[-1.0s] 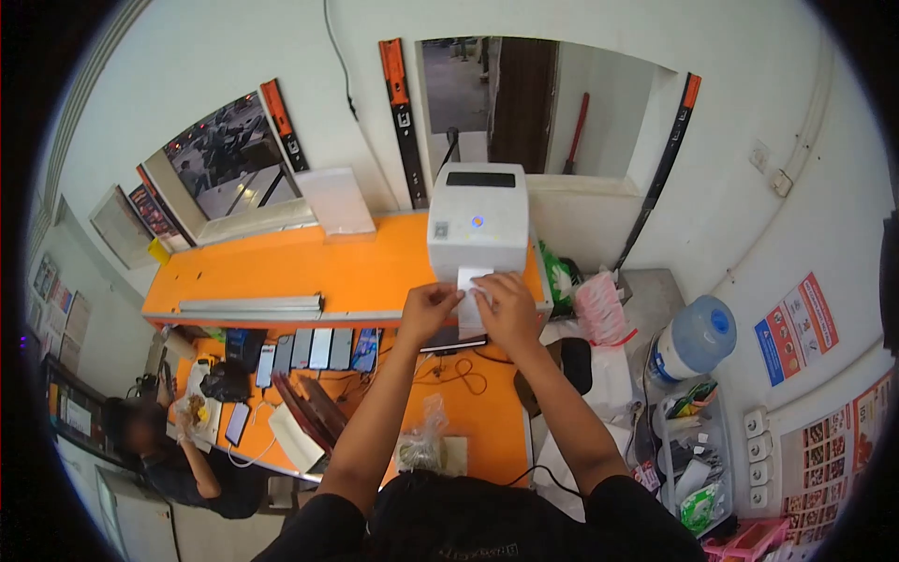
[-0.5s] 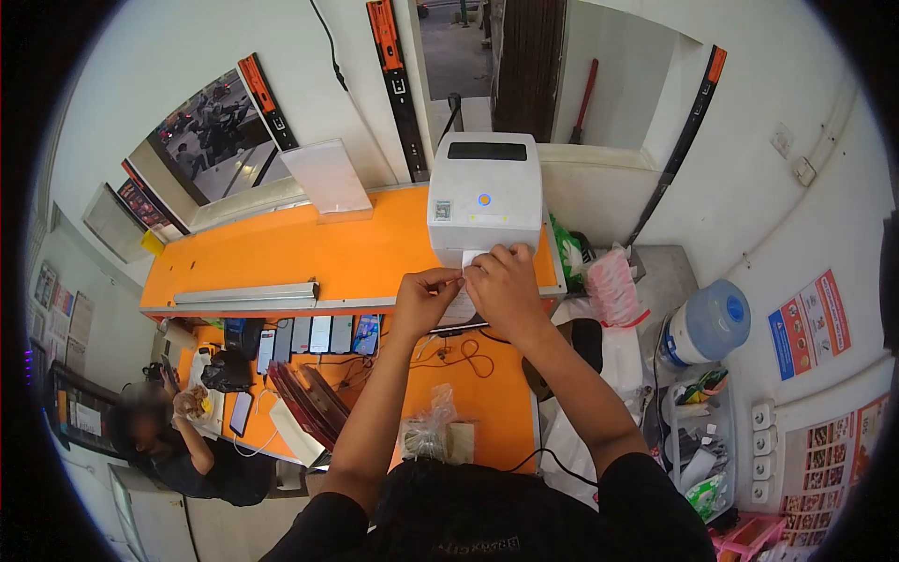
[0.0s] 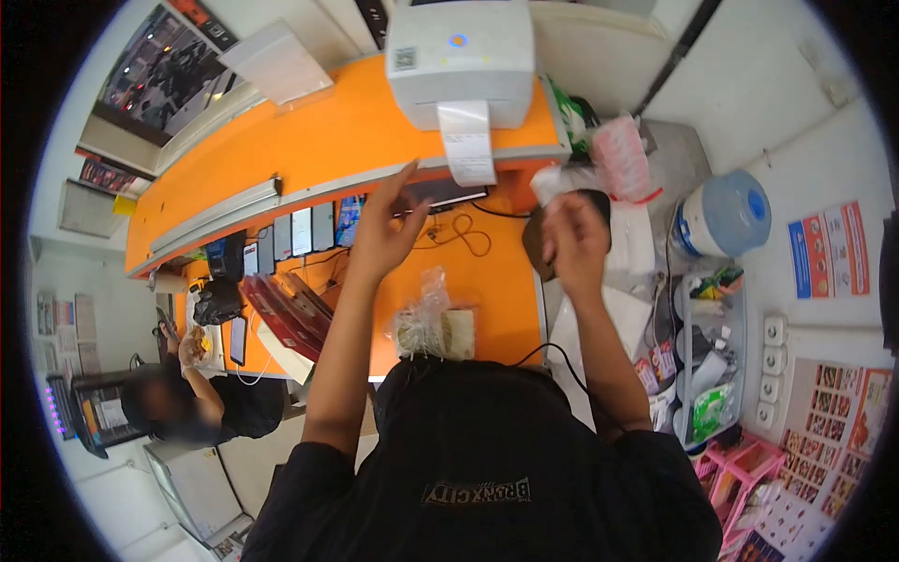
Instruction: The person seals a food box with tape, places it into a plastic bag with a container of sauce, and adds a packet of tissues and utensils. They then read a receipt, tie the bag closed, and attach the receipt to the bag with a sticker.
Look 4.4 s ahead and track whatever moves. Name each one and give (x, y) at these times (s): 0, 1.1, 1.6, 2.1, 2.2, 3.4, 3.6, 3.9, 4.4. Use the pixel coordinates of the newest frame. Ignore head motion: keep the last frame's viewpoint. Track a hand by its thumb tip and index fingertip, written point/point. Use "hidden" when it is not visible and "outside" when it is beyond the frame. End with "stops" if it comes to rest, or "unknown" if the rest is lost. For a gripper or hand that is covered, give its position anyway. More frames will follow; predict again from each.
clear plastic bag with food box: (433, 327) (395, 351) (371, 366) (367, 338) (370, 332) (446, 299) (443, 306) (464, 305) (484, 316)
small white sticker label: (549, 184) (553, 318) (440, 359) (429, 335) (432, 330) hidden hidden hidden hidden
left hand: (427, 210)/(416, 168) (326, 334)/(346, 331) (272, 358)/(300, 345) (264, 322)/(290, 309) (273, 309)/(295, 300) (427, 314)/(424, 285) (420, 301)/(420, 291) (446, 299)/(442, 294) (455, 320)/(449, 297)
right hand: (552, 209)/(546, 205) (561, 339)/(558, 323) (472, 406)/(468, 363) (476, 373)/(457, 308) (484, 311)/(474, 255) (527, 291)/(528, 284) (555, 309)/(552, 305) (592, 352)/(586, 344) (561, 494)/(561, 494)

